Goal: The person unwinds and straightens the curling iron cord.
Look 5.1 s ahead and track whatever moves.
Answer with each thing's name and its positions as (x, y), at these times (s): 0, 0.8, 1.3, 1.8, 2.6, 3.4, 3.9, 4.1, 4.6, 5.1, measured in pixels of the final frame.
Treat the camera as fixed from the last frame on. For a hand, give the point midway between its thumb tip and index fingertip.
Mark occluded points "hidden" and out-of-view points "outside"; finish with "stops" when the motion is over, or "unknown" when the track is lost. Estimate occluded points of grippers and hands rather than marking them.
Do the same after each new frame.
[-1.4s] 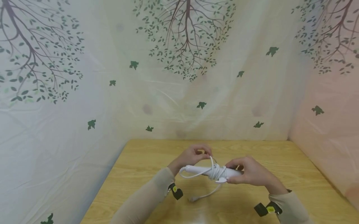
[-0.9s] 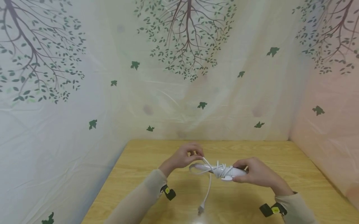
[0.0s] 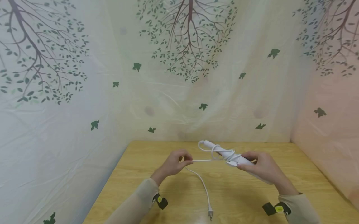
white curling iron with cord: (237, 161) (232, 160) (229, 162) (227, 168) (227, 186) (232, 187) (237, 181) (240, 179) (242, 172) (242, 169)
left hand: (194, 162) (197, 171) (201, 175) (200, 172) (197, 164) (186, 158) (185, 165) (185, 168) (184, 179) (185, 190)
right hand: (239, 161) (234, 162) (231, 165) (228, 171) (228, 187) (234, 188) (240, 183) (242, 181) (246, 174) (246, 171)

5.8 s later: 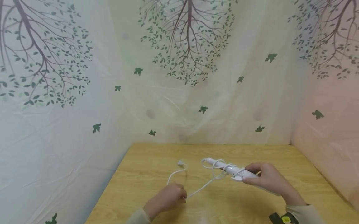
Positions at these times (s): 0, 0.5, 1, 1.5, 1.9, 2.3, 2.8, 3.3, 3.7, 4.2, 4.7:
white curling iron with cord: (240, 173) (235, 173) (234, 171) (232, 168) (231, 168) (230, 169) (228, 170) (228, 173) (228, 175) (230, 183) (234, 181)
left hand: (186, 200) (192, 206) (195, 196) (203, 171) (213, 169) (213, 170) (213, 171) (211, 173) (208, 169) (200, 156) (191, 155)
right hand: (243, 175) (239, 175) (237, 173) (235, 171) (233, 171) (233, 171) (231, 173) (230, 174) (231, 177) (232, 184) (237, 183)

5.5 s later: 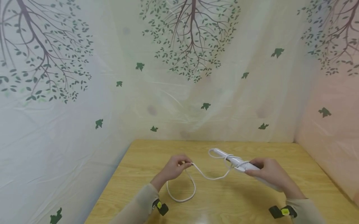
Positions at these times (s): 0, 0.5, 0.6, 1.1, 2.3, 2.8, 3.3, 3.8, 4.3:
white curling iron with cord: (243, 166) (244, 161) (244, 160) (244, 160) (240, 162) (238, 165) (235, 167) (235, 167) (238, 170)
left hand: (193, 165) (197, 177) (198, 180) (206, 192) (212, 183) (220, 175) (226, 169) (226, 168) (215, 159)
right hand: (246, 168) (248, 163) (248, 162) (247, 161) (244, 164) (241, 167) (239, 168) (238, 169) (242, 172)

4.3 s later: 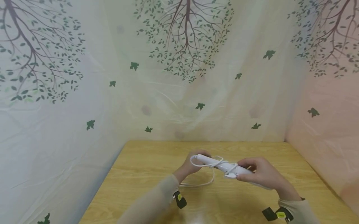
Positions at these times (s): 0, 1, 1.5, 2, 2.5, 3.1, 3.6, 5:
white curling iron with cord: (233, 170) (235, 175) (239, 171) (241, 165) (243, 158) (242, 156) (238, 158) (228, 180)
left hand: (210, 159) (193, 139) (183, 140) (177, 154) (178, 175) (183, 186) (187, 190) (173, 148)
right hand: (237, 171) (239, 176) (241, 172) (243, 166) (246, 159) (246, 158) (242, 161) (231, 181)

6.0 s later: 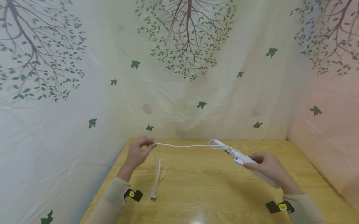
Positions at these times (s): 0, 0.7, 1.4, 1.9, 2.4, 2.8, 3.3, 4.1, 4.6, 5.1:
white curling iron with cord: (243, 160) (247, 152) (248, 151) (242, 158) (236, 173) (234, 186) (236, 192) (249, 184) (256, 168) (270, 161)
left hand: (156, 144) (157, 159) (163, 165) (165, 163) (166, 158) (163, 153) (157, 144) (145, 139) (136, 142) (128, 150)
right hand: (245, 162) (250, 155) (250, 154) (245, 161) (241, 174) (238, 186) (239, 194) (251, 186) (258, 170) (272, 163)

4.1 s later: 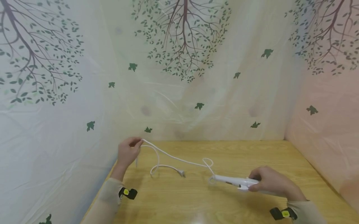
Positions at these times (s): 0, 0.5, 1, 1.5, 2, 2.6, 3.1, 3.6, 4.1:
white curling iron with cord: (247, 184) (253, 168) (267, 160) (289, 152) (301, 144) (308, 149) (294, 155) (276, 165) (266, 171)
left hand: (143, 141) (134, 144) (126, 152) (123, 149) (131, 159) (112, 159) (121, 160) (139, 165) (147, 170)
right hand: (249, 186) (255, 170) (269, 162) (291, 156) (304, 151) (313, 156) (298, 161) (279, 168) (268, 173)

